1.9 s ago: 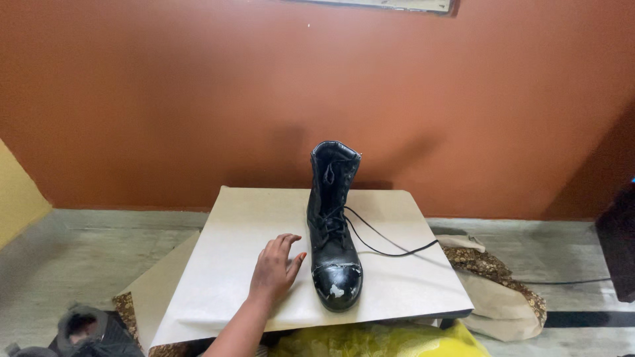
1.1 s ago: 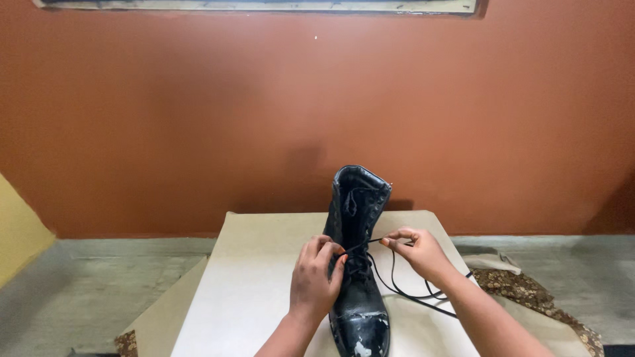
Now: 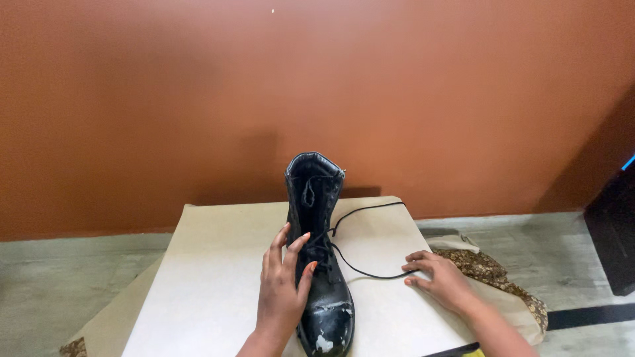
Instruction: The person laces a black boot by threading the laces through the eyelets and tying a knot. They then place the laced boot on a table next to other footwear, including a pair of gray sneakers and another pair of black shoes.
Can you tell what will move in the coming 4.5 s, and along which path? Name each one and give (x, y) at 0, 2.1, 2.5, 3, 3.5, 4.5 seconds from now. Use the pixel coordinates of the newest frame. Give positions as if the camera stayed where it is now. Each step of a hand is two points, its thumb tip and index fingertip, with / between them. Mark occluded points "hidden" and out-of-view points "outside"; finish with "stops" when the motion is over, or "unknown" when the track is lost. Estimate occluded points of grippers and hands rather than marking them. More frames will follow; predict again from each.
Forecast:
black leather boot: (319, 254) (319, 254) (322, 252) (312, 249) (314, 251) (302, 275)
black shoelace: (359, 262) (367, 306) (323, 244) (301, 236) (302, 237) (303, 242)
left hand: (316, 265)/(308, 235) (299, 267)/(291, 271) (305, 226)/(296, 232) (292, 227)/(293, 229) (290, 233)/(291, 232) (258, 247)/(254, 231)
right hand: (405, 280)/(403, 268) (523, 199)/(508, 190) (325, 240)/(320, 232) (303, 231)/(304, 227) (305, 239)/(306, 228) (342, 260)/(332, 254)

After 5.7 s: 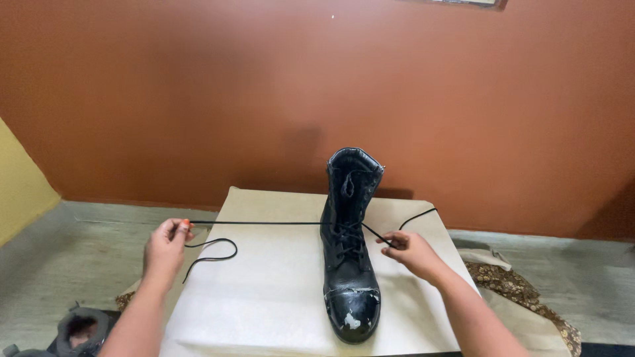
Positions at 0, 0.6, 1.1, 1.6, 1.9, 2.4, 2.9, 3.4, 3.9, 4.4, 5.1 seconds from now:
black leather boot: (349, 244) (349, 244) (349, 244) (349, 244) (349, 244) (349, 244) (361, 249) (365, 242) (366, 245) (357, 247) (357, 247)
black shoelace: (323, 224) (323, 231) (322, 237) (320, 236) (320, 235) (321, 236) (361, 226) (370, 224) (373, 223) (377, 227) (377, 229)
left hand: (185, 224)/(189, 229) (274, 269)/(298, 243) (251, 229)/(248, 212) (248, 260)/(244, 255) (300, 291)/(301, 282) (330, 340)/(332, 329) (360, 221)/(359, 218) (366, 216)/(364, 215) (363, 219)/(368, 207) (305, 253)/(303, 242) (365, 271)/(367, 263)
right hand: (386, 251)/(382, 242) (369, 284)/(355, 265) (407, 271)/(396, 278) (391, 274)/(386, 271) (361, 290)/(357, 285) (382, 281)/(378, 280) (374, 224)/(373, 221) (379, 218)/(375, 217) (382, 216)/(377, 216) outside/(632, 232) outside

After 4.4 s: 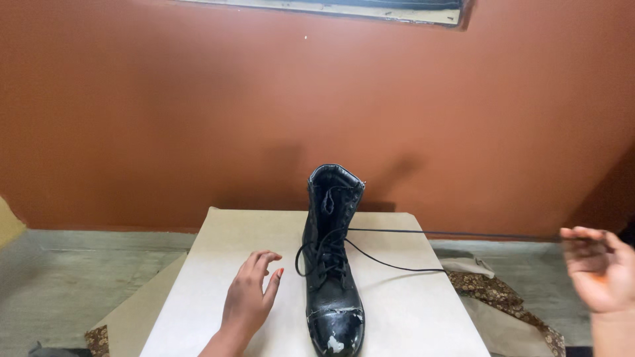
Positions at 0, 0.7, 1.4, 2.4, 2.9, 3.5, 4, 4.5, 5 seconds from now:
black shoelace: (355, 236) (356, 237) (387, 268) (363, 255) (362, 251) (374, 287) (326, 234) (318, 233) (319, 239)
left hand: (281, 270)/(278, 258) (340, 285)/(343, 276) (402, 299)/(394, 300) (284, 253)/(290, 252) (296, 262)/(295, 263) (302, 245)/(298, 241) (314, 222)/(308, 222) (310, 226)/(307, 226) (272, 235)/(267, 220)
right hand: (603, 233)/(589, 230) outside/(627, 258) (535, 254)/(536, 243) (577, 265)/(561, 261) (591, 244)/(578, 237) (570, 220)/(560, 210) (329, 235)/(330, 230) (318, 233)/(320, 229) (332, 248)/(332, 230)

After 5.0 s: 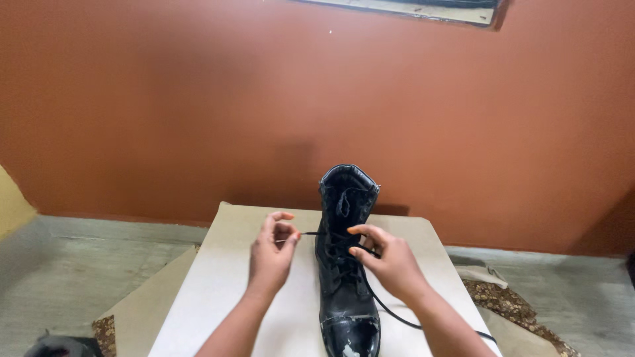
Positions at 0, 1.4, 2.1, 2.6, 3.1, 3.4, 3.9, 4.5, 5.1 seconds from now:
black shoelace: (339, 242) (340, 243) (336, 248) (350, 254) (369, 248) (368, 250) (372, 247) (362, 271) (378, 270)
left hand: (292, 234)/(288, 219) (282, 231)/(282, 232) (287, 241)/(283, 225) (365, 291)/(360, 284) (366, 327)/(321, 260) (322, 293)/(298, 245) (339, 245)/(326, 236) (328, 243)/(337, 228) (344, 254)/(337, 243)
right hand: (353, 251)/(353, 233) (372, 276)/(369, 260) (378, 251)/(376, 239) (360, 258)/(351, 268) (404, 230)/(395, 237) (401, 232)/(395, 240) (393, 236)/(397, 235) (373, 261)/(371, 258) (371, 274)/(373, 267)

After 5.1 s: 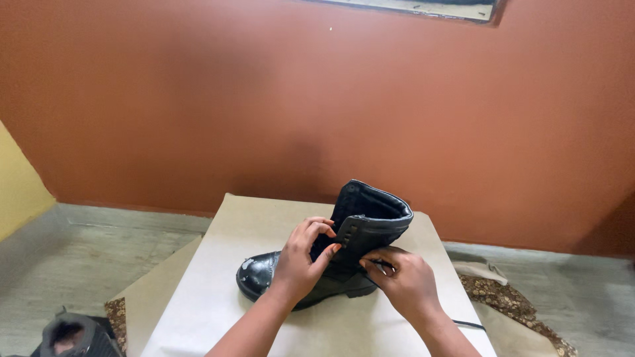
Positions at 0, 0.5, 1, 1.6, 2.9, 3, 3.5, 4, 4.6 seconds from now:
black leather boot: (331, 260) (332, 262) (326, 259) (325, 258) (329, 261) (331, 266) (327, 262) (326, 251) (363, 267)
black shoelace: (371, 262) (363, 260) (360, 257) (356, 256) (350, 247) (350, 250) (304, 212) (313, 215) (342, 234)
left hand: (337, 246)/(330, 235) (337, 248)/(332, 236) (343, 242)/(335, 228) (341, 240)/(337, 228) (350, 235)/(341, 222) (351, 232)/(341, 221) (252, 184)/(272, 188) (218, 189)/(233, 193) (251, 251)/(261, 262)
right hand: (364, 266)/(366, 259) (359, 239)/(372, 235) (359, 230)/(372, 224) (355, 227)/(367, 219) (343, 210)/(348, 207) (332, 212)/(336, 207) (347, 263)/(342, 248) (374, 220)/(376, 202) (396, 211)/(393, 197)

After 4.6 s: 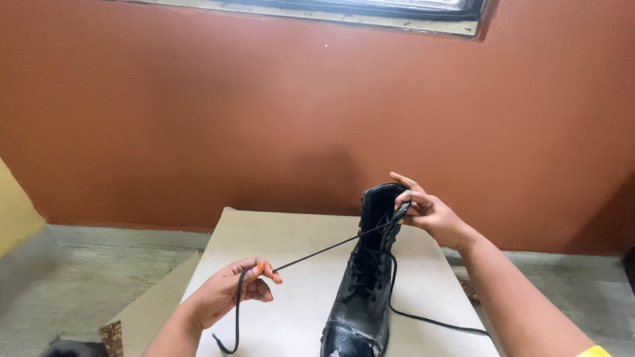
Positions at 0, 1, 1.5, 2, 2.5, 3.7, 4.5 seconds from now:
black leather boot: (367, 276) (360, 284) (352, 280) (352, 280) (352, 280) (353, 274) (356, 272)
black shoelace: (345, 244) (364, 268) (369, 261) (323, 268) (317, 272) (323, 268) (327, 257)
left hand: (257, 263)/(266, 274) (350, 263)/(344, 236) (343, 254)/(330, 245) (321, 248)/(320, 255) (323, 234)/(320, 243) (329, 209)/(328, 217) (333, 196)/(330, 203)
right hand: (398, 219)/(394, 206) (370, 280)/(375, 246) (388, 281)/(383, 285) (344, 312)/(341, 293) (356, 227)/(351, 211) (351, 229)/(347, 208) (354, 234)/(349, 213)

